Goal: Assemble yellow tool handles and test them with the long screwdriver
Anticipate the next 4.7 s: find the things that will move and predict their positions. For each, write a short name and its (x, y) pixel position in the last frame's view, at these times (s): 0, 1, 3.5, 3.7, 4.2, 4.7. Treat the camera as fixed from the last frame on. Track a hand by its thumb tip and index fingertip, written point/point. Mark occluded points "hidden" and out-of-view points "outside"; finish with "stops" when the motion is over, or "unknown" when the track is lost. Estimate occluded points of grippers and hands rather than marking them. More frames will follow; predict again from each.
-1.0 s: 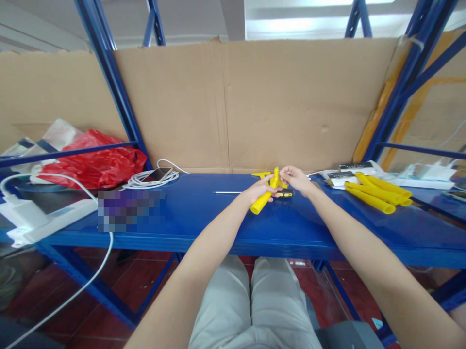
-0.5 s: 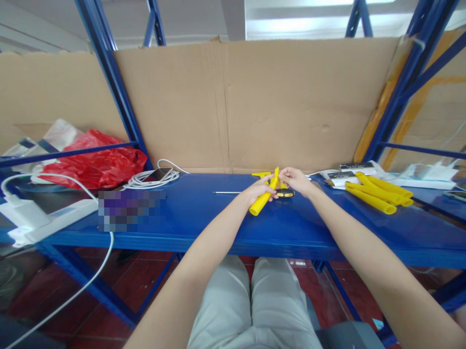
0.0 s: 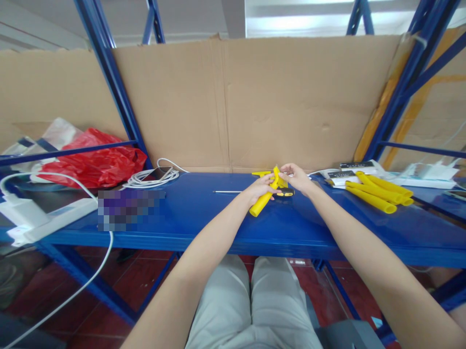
yellow T-shaped scraper handle: (265, 198) (252, 185) (249, 193) stops
long black and yellow screwdriver: (272, 193) (269, 185) (309, 160) stops
left hand: (280, 193)/(280, 173) (256, 177)/(252, 165) (255, 187)/(252, 173) stops
right hand: (275, 173)/(281, 170) (287, 185)/(291, 182) (340, 140)/(334, 154) stops

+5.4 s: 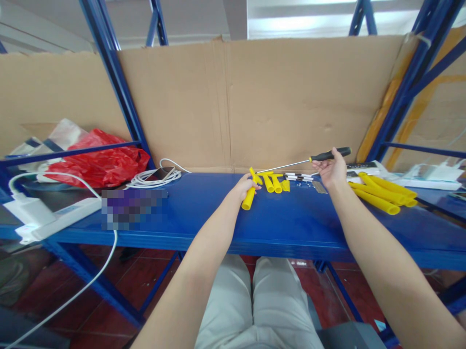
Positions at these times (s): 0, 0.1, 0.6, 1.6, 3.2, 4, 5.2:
left hand: (263, 183)/(256, 174) (263, 183)/(256, 174) (263, 183)/(255, 173) (257, 187)/(252, 171) stops
right hand: (339, 139)/(329, 152) (339, 139)/(329, 152) (341, 148)/(333, 154) (341, 151)/(342, 155) (337, 155)/(339, 157) stops

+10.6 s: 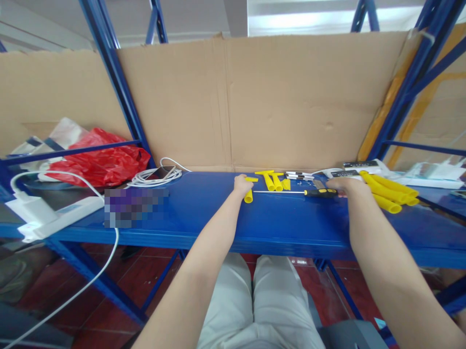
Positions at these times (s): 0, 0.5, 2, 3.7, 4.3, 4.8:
yellow T-shaped scraper handle: (249, 191) (249, 191) (253, 190) hidden (264, 177) (275, 188)
black and white cardboard sleeve: (300, 175) (298, 176) (292, 149) (261, 172) (260, 167) (263, 166)

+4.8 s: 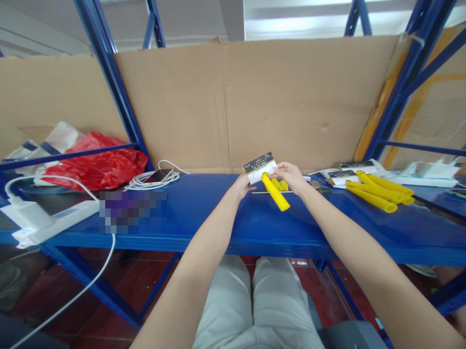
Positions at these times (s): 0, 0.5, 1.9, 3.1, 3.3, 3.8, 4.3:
yellow T-shaped scraper handle: (272, 189) (274, 190) (271, 195) (370, 183) (371, 185) (366, 187) (377, 185)
black and white cardboard sleeve: (260, 168) (263, 164) (265, 166) (349, 162) (351, 168) stops
left hand: (258, 171)/(261, 170) (246, 160)/(256, 164) (278, 190)/(274, 180) (266, 183)/(262, 171) (266, 183)/(262, 172) (265, 184)/(266, 177) (264, 185)/(267, 181)
right hand: (268, 167)/(275, 169) (274, 166)/(279, 166) (263, 177)/(271, 173) (361, 168)/(354, 170) (364, 174)/(359, 176) (360, 179)/(354, 181) (360, 174)/(350, 175)

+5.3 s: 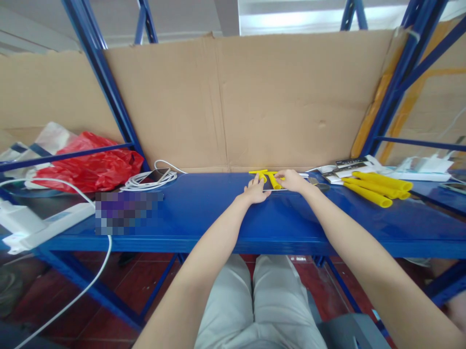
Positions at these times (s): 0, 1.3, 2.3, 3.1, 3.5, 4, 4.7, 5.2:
yellow T-shaped scraper handle: (261, 178) (283, 166) (265, 175) (248, 188) stops
left hand: (270, 192)/(266, 179) (272, 173)/(272, 178) (261, 182)/(263, 178) (262, 181)/(259, 177) (264, 186)/(261, 182) stops
right hand: (279, 180)/(271, 179) (298, 160)/(292, 160) (272, 168)/(271, 168) (265, 179)/(266, 177) (290, 172)/(286, 175) (301, 184)/(299, 186) (309, 182)/(316, 179) (311, 185)/(317, 179)

